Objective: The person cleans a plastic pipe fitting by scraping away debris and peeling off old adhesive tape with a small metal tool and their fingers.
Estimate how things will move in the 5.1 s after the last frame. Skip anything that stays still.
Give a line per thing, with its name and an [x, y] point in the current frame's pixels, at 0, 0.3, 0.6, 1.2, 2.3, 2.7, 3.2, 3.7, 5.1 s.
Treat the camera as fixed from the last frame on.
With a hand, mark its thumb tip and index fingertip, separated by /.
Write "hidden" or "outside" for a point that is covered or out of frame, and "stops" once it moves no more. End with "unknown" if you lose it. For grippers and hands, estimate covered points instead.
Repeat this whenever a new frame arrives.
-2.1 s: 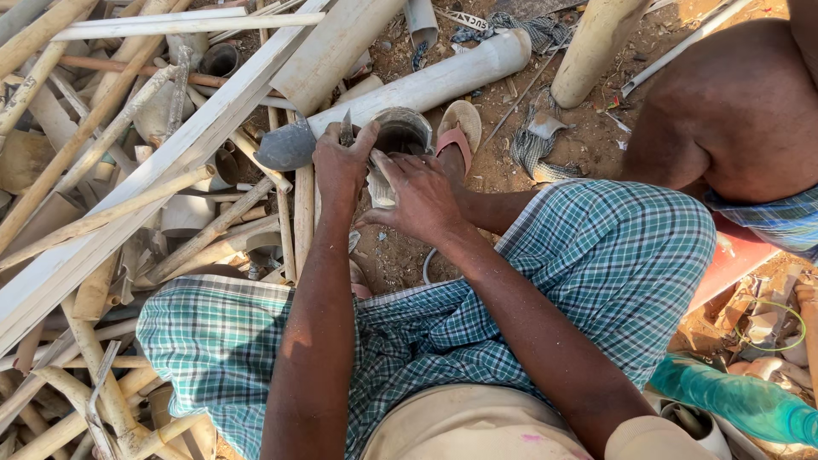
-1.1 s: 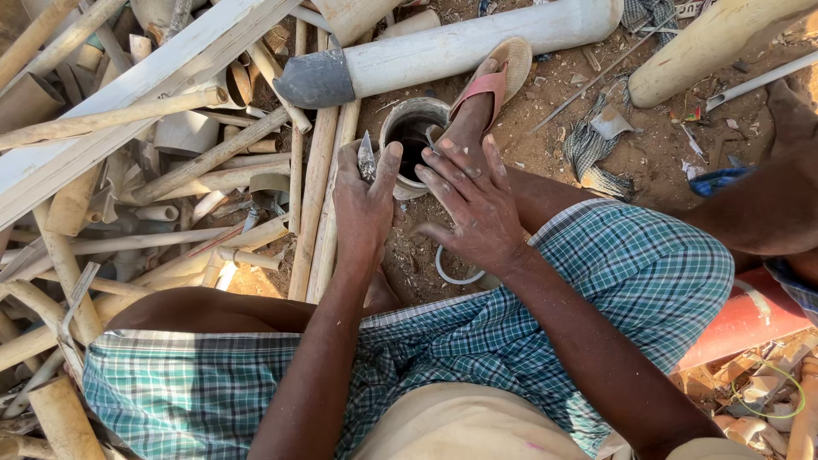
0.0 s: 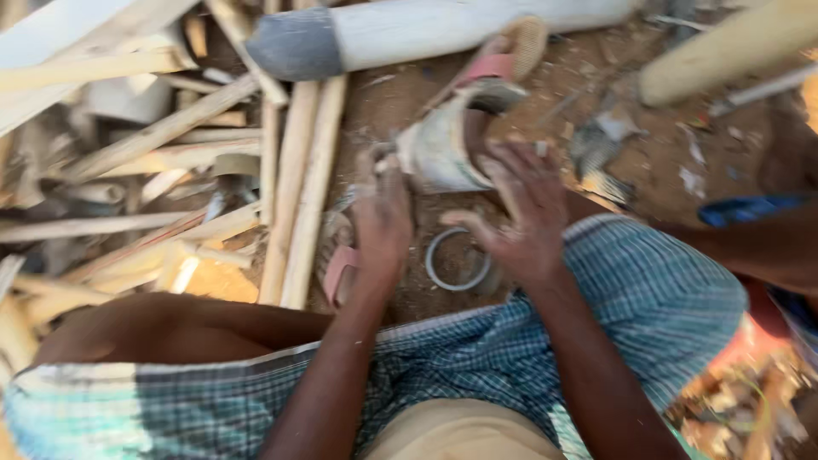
white plastic pipe fitting with old tape: [450, 143] [451, 142] [449, 135] [457, 133] [468, 193] [466, 203] [482, 175] [471, 204] [469, 191]
small metal knife: [381, 161] [415, 143] [432, 137] [470, 151] [482, 167] [492, 176] [480, 170] [439, 149] [445, 156]
left hand: [391, 164]/[386, 145] [432, 155]/[414, 137] [454, 161]/[441, 124] [484, 177]/[463, 134] [492, 215]/[485, 168] [481, 202]/[481, 172] [489, 190]/[471, 173] [450, 175]/[448, 142] [476, 228]/[439, 144]
right hand: [441, 219]/[479, 162] [453, 219]/[497, 150] [453, 223]/[492, 153] [494, 187]/[508, 175] [508, 281]/[509, 251] [506, 287]/[509, 260] [519, 256]/[527, 224] [523, 276]/[516, 257] [529, 274]/[528, 245]

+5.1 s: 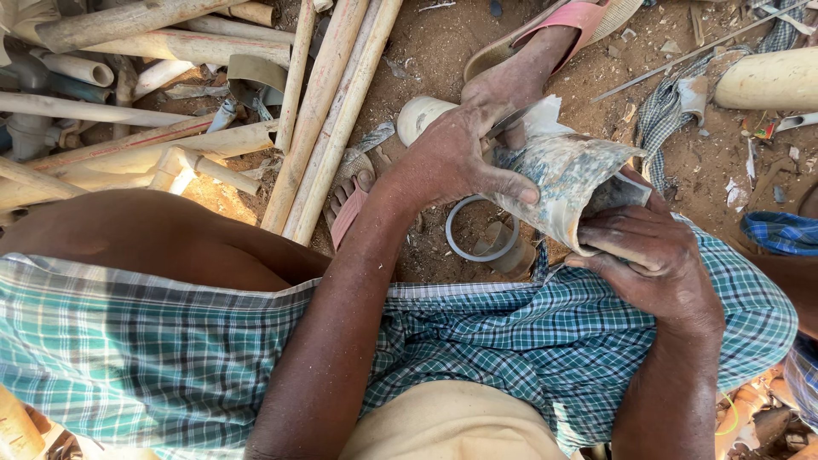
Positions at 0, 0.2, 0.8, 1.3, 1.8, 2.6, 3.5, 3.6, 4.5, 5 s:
white plastic pipe fitting with old tape: [527, 166] [531, 158] [543, 128] [561, 124] [533, 120] [537, 123] [523, 127] [526, 125] [526, 134] [527, 132]
small metal knife: [509, 121] [512, 114] [515, 95] [451, 56] [481, 107] [532, 133] [533, 135] [536, 131] [512, 112] [536, 130]
left hand: [529, 209]/[498, 106] [539, 196]/[504, 103] [539, 145]/[516, 107] [445, 80]/[446, 78] [476, 112]/[471, 116] [535, 133]/[522, 143] [536, 135]/[521, 152] [533, 144]/[522, 170] [521, 124]/[508, 150] [526, 138]/[509, 158]
right hand: [571, 269]/[579, 238] [569, 255]/[583, 226] [586, 194]/[597, 191] [606, 152]/[614, 153] [624, 131]/[620, 136] [624, 146]/[613, 144] [626, 143]/[613, 189] [625, 143]/[613, 179] [622, 148]/[614, 196] [636, 148]/[615, 196]

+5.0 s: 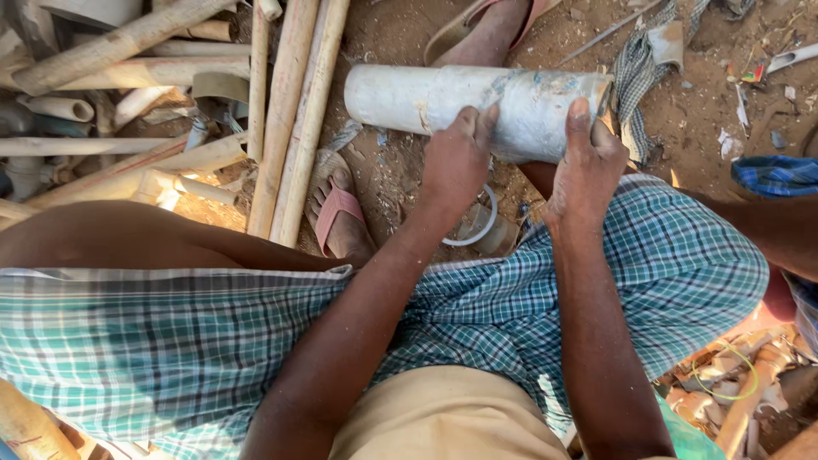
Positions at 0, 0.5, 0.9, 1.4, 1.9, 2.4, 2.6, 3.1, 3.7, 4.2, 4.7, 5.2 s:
small metal knife: [493, 102] [462, 84] [479, 110] [489, 114] [462, 96] [449, 83] [483, 96] [497, 102] [447, 82] [468, 96] [431, 93] [428, 87]
left hand: [484, 111]/[474, 134] [472, 96]/[464, 125] [470, 114]/[461, 135] [478, 106]/[469, 130] [470, 100]/[460, 123] [462, 87]/[448, 110] [481, 95]/[469, 117] [494, 98]/[474, 126] [464, 87]/[454, 123] [468, 97]/[452, 124] [431, 89]/[423, 117] [426, 84]/[418, 112]
right hand: [582, 102]/[574, 153] [582, 101]/[575, 155] [584, 96]/[569, 134] [580, 102]/[576, 152] [579, 104]/[574, 152] [575, 107]/[573, 154] [574, 106]/[567, 150] [573, 109]/[570, 159] [570, 115]/[566, 163] [556, 118]/[554, 156] [559, 118]/[560, 117] [538, 126]/[541, 126]

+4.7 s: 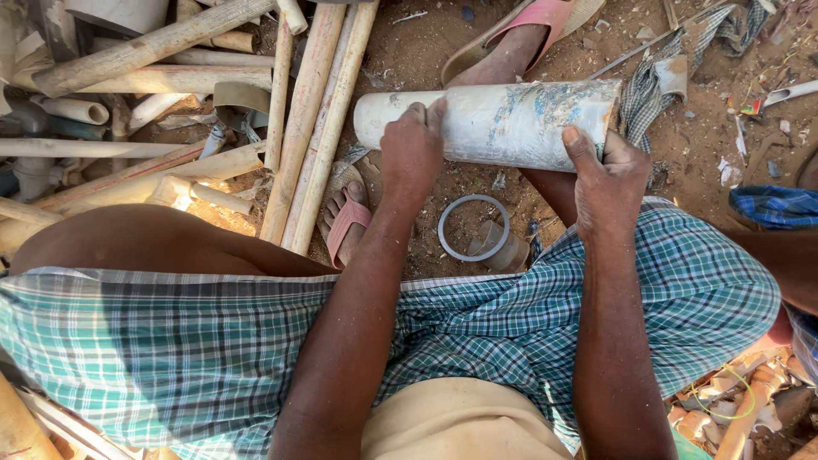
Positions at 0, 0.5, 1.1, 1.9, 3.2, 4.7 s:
small metal knife: [437, 105] [435, 99] [444, 103] [429, 103] [459, 114] [490, 122]
left hand: [437, 101]/[428, 128] [434, 97]/[424, 123] [447, 102]/[436, 128] [423, 106]/[414, 115] [465, 117]/[459, 128] [501, 138]/[484, 109]
right hand: [565, 132]/[564, 131] [545, 140]/[547, 140] [542, 141]/[542, 143] [556, 128]/[552, 141] [556, 127]/[555, 147] [563, 117]/[557, 149]

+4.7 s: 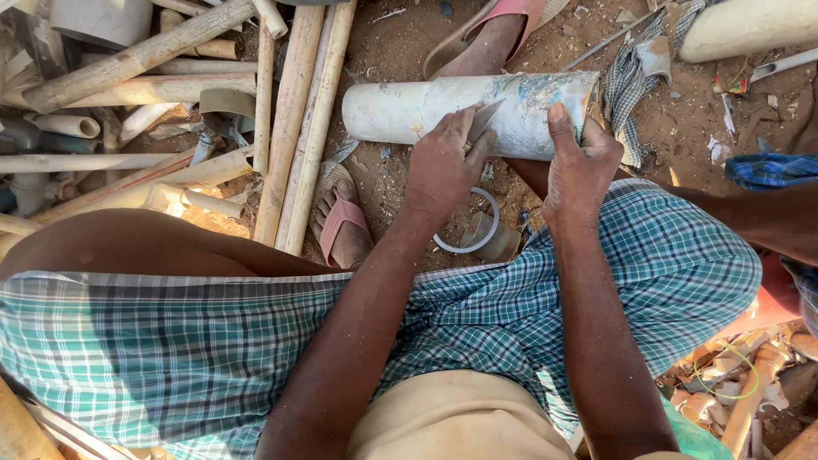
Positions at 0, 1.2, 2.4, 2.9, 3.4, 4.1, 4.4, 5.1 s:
white plastic pipe fitting with old tape: [470, 112] [478, 115] [472, 113] [468, 112] [463, 127] stops
small metal knife: [483, 119] [462, 88] [455, 81] [441, 79] [459, 93] [469, 111] [475, 118] [471, 108]
left hand: [494, 134]/[477, 106] [470, 112]/[455, 110] [462, 103]/[460, 109] [469, 100]/[443, 104] [487, 123]/[465, 71] [497, 166]/[475, 74] [500, 161]/[486, 102] [494, 141]/[470, 107]
right hand: [555, 110]/[552, 142] [547, 126]/[547, 128] [541, 132]/[546, 124] [521, 147]/[530, 129] [529, 179]/[537, 158] [541, 185]/[551, 158] [541, 183]/[550, 160] [540, 175]/[552, 157]

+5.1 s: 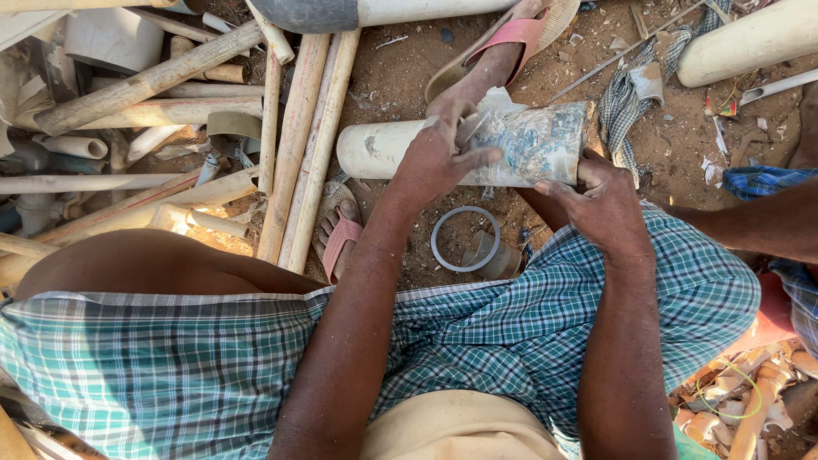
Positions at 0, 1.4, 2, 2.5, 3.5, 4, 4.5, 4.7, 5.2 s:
white plastic pipe fitting with old tape: [467, 148] [459, 149] [459, 150] [458, 147] [451, 141] stops
small metal knife: [470, 128] [486, 131] [482, 115] [479, 118] [463, 118] [452, 107] [489, 122] [456, 107] [480, 114]
left hand: [494, 158]/[470, 126] [483, 137]/[489, 131] [478, 117]/[479, 107] [477, 125]/[483, 113] [469, 122]/[463, 106] [452, 103]/[444, 95] [497, 128]/[488, 125] [467, 106]/[461, 110] [483, 114]/[478, 122]
right hand: [538, 190]/[550, 174] [533, 189]/[544, 174] [532, 190]/[541, 172] [532, 186]/[543, 177] [527, 174]/[534, 159] [526, 170]/[532, 151] [523, 164]/[530, 146] stops

